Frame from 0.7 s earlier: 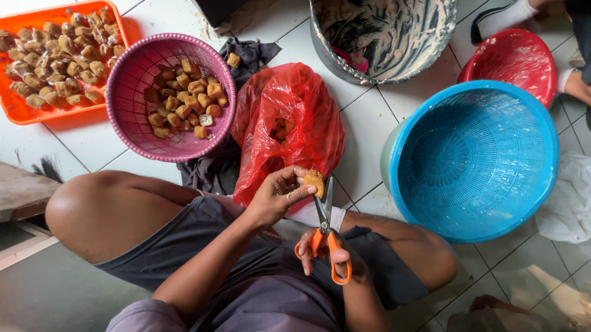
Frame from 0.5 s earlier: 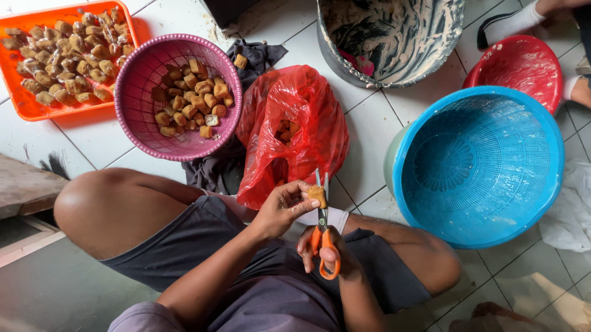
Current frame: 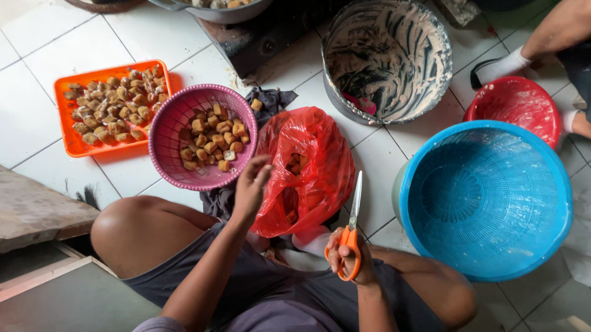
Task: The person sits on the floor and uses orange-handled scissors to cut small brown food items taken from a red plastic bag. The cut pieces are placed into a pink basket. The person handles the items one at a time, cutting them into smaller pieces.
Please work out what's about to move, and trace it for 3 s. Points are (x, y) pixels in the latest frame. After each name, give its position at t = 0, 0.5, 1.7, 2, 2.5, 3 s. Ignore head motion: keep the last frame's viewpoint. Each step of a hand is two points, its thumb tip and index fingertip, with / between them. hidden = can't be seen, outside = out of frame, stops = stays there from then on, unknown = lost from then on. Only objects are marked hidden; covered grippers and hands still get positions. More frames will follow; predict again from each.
orange-handled scissors: (352, 228) (332, 223) (350, 215) (363, 221) (360, 215) (366, 214)
small brown fried tofu piece: hidden hidden hidden hidden (317, 203) (337, 211)
left hand: (268, 168)/(266, 161) (304, 190)/(300, 190) (316, 198)/(313, 196) (316, 193)/(313, 189) (317, 198)/(320, 197) (335, 209)/(338, 203)
right hand: (342, 247)/(331, 243) (318, 243)/(322, 233) (341, 229)/(340, 221) (353, 236)/(349, 228) (347, 234)/(347, 222) (354, 229)/(354, 220)

